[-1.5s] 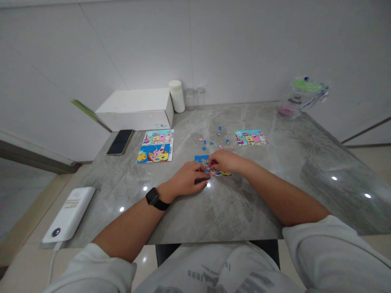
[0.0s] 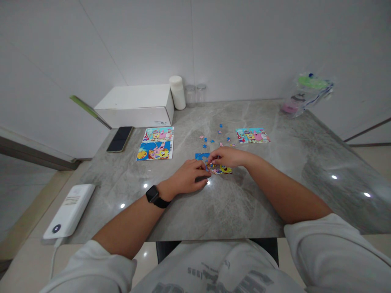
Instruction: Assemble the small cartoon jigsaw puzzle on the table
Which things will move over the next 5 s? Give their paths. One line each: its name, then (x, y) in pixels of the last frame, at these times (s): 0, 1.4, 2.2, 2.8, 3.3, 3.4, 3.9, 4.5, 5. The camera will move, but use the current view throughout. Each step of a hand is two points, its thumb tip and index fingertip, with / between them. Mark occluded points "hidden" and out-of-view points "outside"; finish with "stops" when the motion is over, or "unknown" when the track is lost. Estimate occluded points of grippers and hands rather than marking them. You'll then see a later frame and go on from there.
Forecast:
small multicolored jigsaw piece: (209, 163) (212, 161) (209, 163) (211, 158) (209, 159) (210, 158) (212, 155) (211, 148) (208, 150)
right hand: (213, 163)/(208, 166) (215, 163)/(212, 164) (214, 166)/(210, 166) (214, 160)/(210, 161) (213, 159)/(209, 162) (213, 159)/(209, 161) (214, 160)/(212, 157) (210, 151)/(212, 147) (206, 154)/(209, 152)

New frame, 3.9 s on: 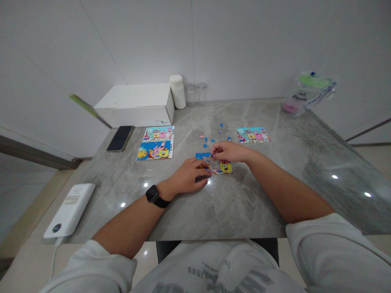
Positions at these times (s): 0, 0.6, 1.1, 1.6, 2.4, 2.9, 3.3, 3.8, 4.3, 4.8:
small multicolored jigsaw piece: (212, 155) (211, 147) (208, 150) (209, 150) (203, 158) (212, 161) (211, 163) (211, 163) (211, 157) (212, 156)
left hand: (207, 181)/(212, 177) (207, 181)/(212, 177) (208, 180)/(213, 177) (207, 180)/(212, 178) (201, 162)/(201, 163) (208, 175)/(208, 174) (208, 179)/(211, 177) (208, 179)/(211, 177) (201, 164)/(204, 165) (197, 162)/(201, 160)
right hand: (214, 159)/(213, 157) (210, 150)/(212, 146) (207, 153)/(209, 152) (207, 150)/(209, 152) (204, 163)/(201, 159) (215, 163)/(213, 164) (214, 165)/(211, 166) (214, 165)/(211, 166) (213, 157)/(211, 158) (214, 155)/(212, 156)

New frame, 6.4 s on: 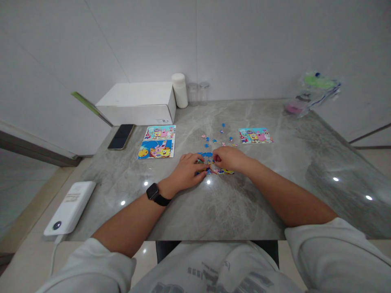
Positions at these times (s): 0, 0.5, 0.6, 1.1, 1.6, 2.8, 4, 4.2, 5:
left hand: (206, 173)/(211, 169) (207, 175)/(211, 169) (207, 175)/(211, 169) (207, 175)/(211, 169) (207, 175)/(211, 169) (205, 171)/(211, 165) (193, 156)/(197, 152) (192, 155)/(196, 150) (190, 153)/(193, 147)
right hand: (216, 163)/(215, 161) (215, 163)/(213, 161) (215, 163)/(212, 161) (216, 162)/(213, 160) (213, 163)/(212, 162) (215, 154)/(214, 155) (248, 147)/(246, 146) (249, 147)/(246, 145) (244, 147)/(242, 147)

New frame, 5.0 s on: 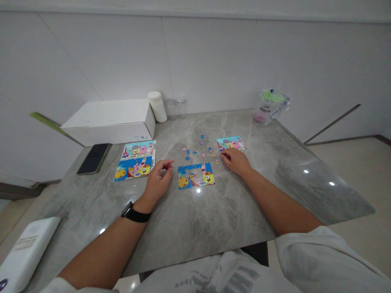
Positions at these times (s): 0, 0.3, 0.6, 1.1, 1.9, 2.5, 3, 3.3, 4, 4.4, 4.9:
small blue jigsaw piece: (195, 152) (195, 152) (195, 152) (195, 152) (195, 152) (195, 151) (193, 155) (195, 161) (188, 171) (187, 172) (186, 163)
left hand: (170, 168)/(173, 162) (166, 167)/(168, 164) (162, 165)/(158, 174) (148, 165)/(153, 172) (154, 167)/(161, 171) (157, 168)/(162, 172) (165, 168)/(165, 171) (171, 168)/(171, 167) (186, 171)/(187, 171) (185, 171)/(186, 172) (178, 173)/(180, 169)
right hand: (222, 156)/(221, 156) (223, 155)/(221, 154) (223, 154)/(220, 152) (228, 150)/(223, 148) (220, 149)/(216, 148) (197, 154)/(194, 152) (195, 159)/(192, 158) (194, 163)/(195, 162) (190, 171)/(189, 171) (191, 174)/(187, 173) (191, 166)/(186, 167)

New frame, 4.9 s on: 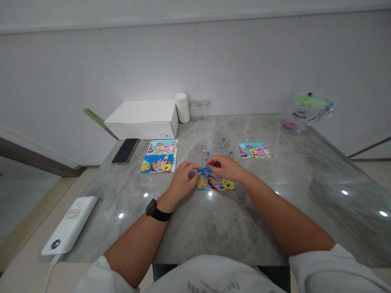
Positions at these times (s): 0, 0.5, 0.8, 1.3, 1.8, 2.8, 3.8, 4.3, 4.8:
small blue jigsaw piece: (207, 164) (209, 167) (208, 171) (206, 174) (207, 174) (204, 171) (203, 173) stops
left hand: (199, 173)/(201, 170) (204, 184)/(204, 173) (204, 185)/(204, 173) (204, 186)/(203, 174) (204, 185)/(203, 174) (202, 177)/(202, 174) (200, 175)/(202, 175) (205, 184)/(203, 175) (204, 184)/(203, 175)
right hand: (211, 168)/(206, 168) (212, 171)/(208, 170) (210, 172)/(208, 173) (208, 176)/(208, 178) (208, 175)/(208, 176) (208, 168)/(203, 170) (207, 174)/(204, 174) (209, 175)/(207, 176) (207, 176)/(206, 177)

